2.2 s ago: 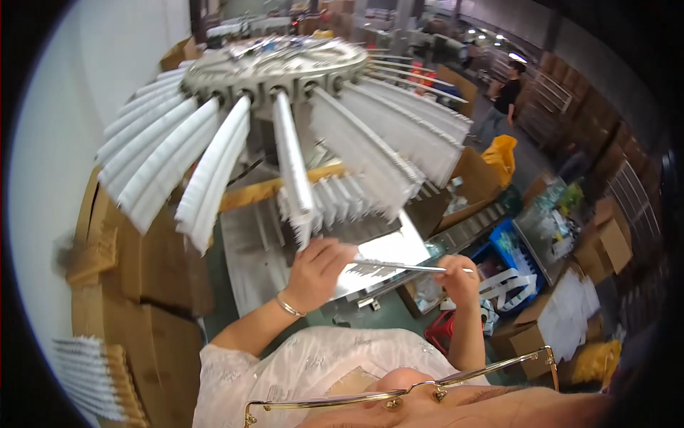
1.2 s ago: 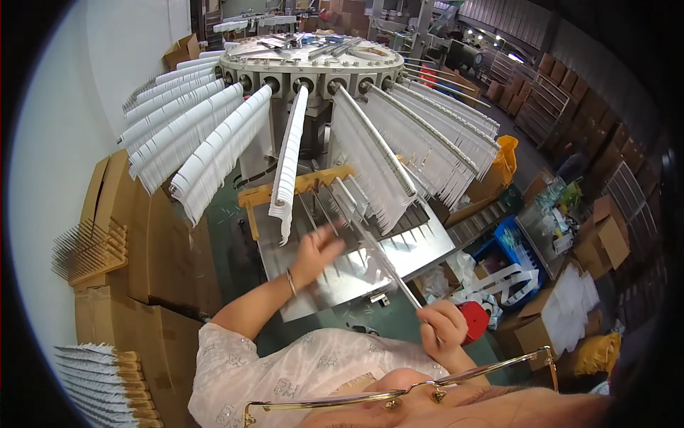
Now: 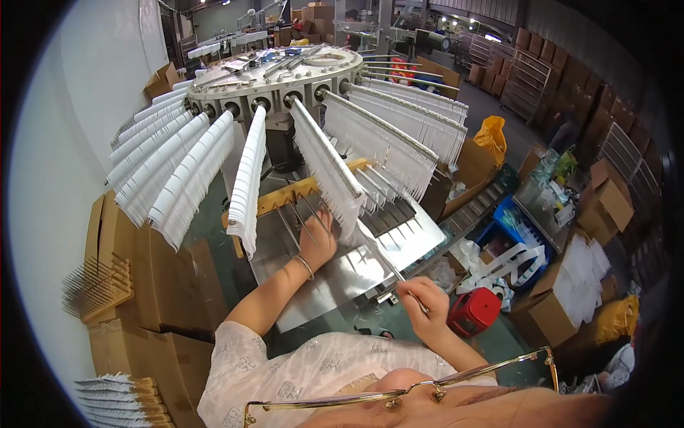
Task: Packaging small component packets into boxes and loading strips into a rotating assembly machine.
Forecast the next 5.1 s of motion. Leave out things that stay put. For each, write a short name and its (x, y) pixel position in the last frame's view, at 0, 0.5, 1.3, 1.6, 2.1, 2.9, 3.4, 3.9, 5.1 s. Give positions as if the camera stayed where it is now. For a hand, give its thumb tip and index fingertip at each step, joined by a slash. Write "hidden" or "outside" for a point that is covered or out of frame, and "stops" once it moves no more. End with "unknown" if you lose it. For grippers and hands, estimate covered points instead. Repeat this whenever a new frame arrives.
thin metal transfer rod: (390, 265) (436, 267) (492, 208) (497, 179) (485, 111) (423, 86) (414, 86) (418, 87) (440, 95)
bunch of white fringed strips: (376, 251) (436, 269) (499, 208) (504, 181) (492, 118) (425, 95) (421, 93) stops
left hand: (331, 231)/(331, 208) (374, 233)/(381, 214) (447, 196)/(450, 187) (459, 173)/(460, 165) (443, 101)/(447, 91) (442, 208)/(450, 196) (380, 258)/(382, 253) (370, 266)/(371, 261) (372, 265)/(374, 261)
right hand: (411, 293)/(404, 285) (504, 308)/(487, 306) (542, 208)/(525, 214) (539, 177)/(528, 183) (525, 128)/(517, 128) (468, 91)/(455, 92) (469, 89)/(457, 98) (471, 89)/(457, 98) (492, 96)/(477, 102)

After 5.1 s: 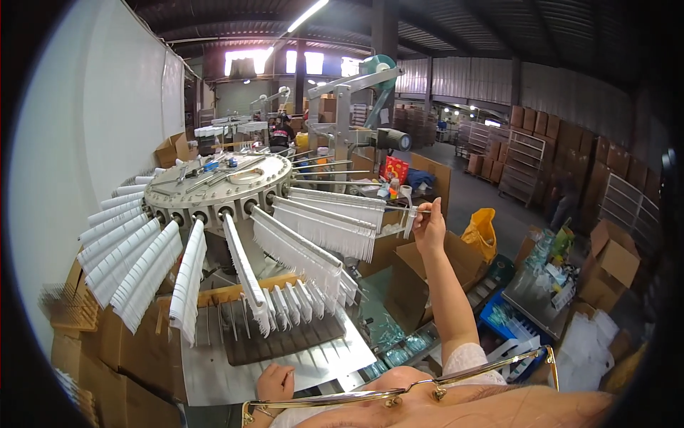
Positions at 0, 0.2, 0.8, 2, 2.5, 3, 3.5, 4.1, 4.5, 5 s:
thin metal transfer rod: (379, 205) (396, 208) (399, 319) (346, 330) (346, 331) (346, 332) (346, 334) (383, 370) (303, 370) (271, 367)
bunch of white fringed strips: hidden hidden hidden hidden hidden hidden hidden hidden (249, 312) (268, 326)
left hand: (291, 375)/(293, 372) (290, 375)/(292, 372) (316, 360)/(324, 348) (306, 365)/(309, 348) unknown
right hand: (441, 199)/(423, 209) (456, 202)/(439, 210) (461, 292)/(451, 307) (372, 216)/(369, 213) (371, 216)/(369, 213) (374, 216)/(371, 214) (388, 221)/(384, 217) (424, 372)/(407, 372) (360, 422)/(350, 413) (299, 403)/(292, 393)

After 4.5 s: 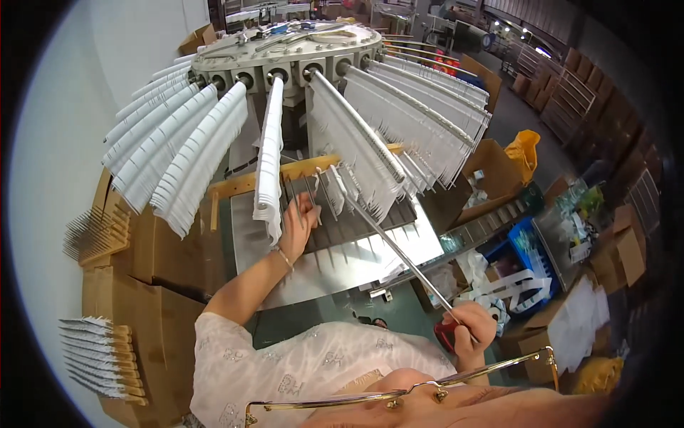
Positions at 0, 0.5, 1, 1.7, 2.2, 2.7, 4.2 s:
thin metal transfer rod: (406, 260) (384, 258) (401, 269) (394, 266) (414, 274) (397, 268) (395, 276)
bunch of white fringed strips: (328, 193) (348, 208) (358, 206) (354, 196) (354, 192) (362, 213) (412, 302)
left hand: (316, 204)/(316, 200) (324, 185)/(324, 191) (319, 176)/(331, 174) (331, 175)/(343, 174) (333, 170)/(345, 169) (335, 178)/(341, 176) (317, 297)/(319, 290)
right hand: (458, 320)/(454, 309) (412, 300)/(409, 288) (432, 316)/(430, 309) (422, 315)/(420, 306) (446, 334)/(447, 323) (428, 314)/(426, 306) (459, 333)/(450, 325)

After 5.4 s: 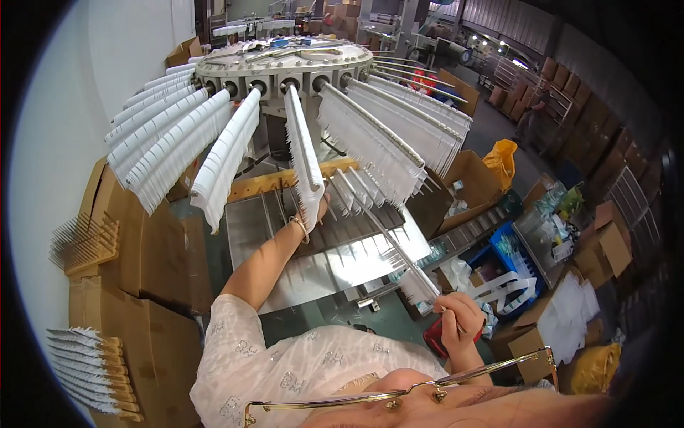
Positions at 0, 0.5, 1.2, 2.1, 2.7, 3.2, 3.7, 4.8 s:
thin metal transfer rod: (400, 253) (397, 244) (400, 240) (478, 260) (491, 218) (496, 186) (495, 134) (456, 103)
bunch of white fringed strips: (415, 285) (383, 234) (386, 232) (474, 258) (488, 226) (496, 192) (492, 143) (452, 116)
left hand: (330, 191)/(331, 190) (348, 203)/(354, 202) (353, 212)/(352, 201) (433, 228)/(441, 218) (453, 200)/(456, 194) (462, 170)/(461, 165) (451, 119)/(457, 105) (395, 248)/(405, 238)
right hand: (451, 305)/(444, 298) (416, 275)/(415, 266) (430, 284)/(424, 276) (527, 291)/(511, 291) (533, 228)/(523, 232) (532, 191)/(523, 194) (529, 154)/(522, 152) (507, 117)/(498, 118)

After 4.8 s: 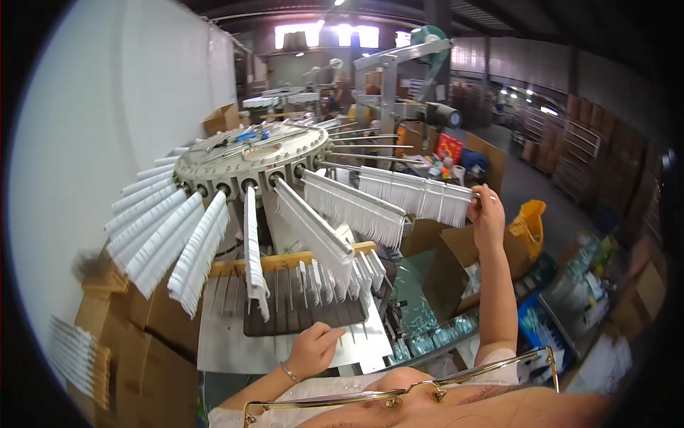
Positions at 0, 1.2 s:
thin metal transfer rod: (419, 180) (400, 177)
bunch of white fringed strips: (415, 197) (378, 188)
left hand: (337, 342)/(347, 334) (320, 356)/(323, 351)
right hand: (485, 185)/(475, 189) (459, 180)/(449, 184)

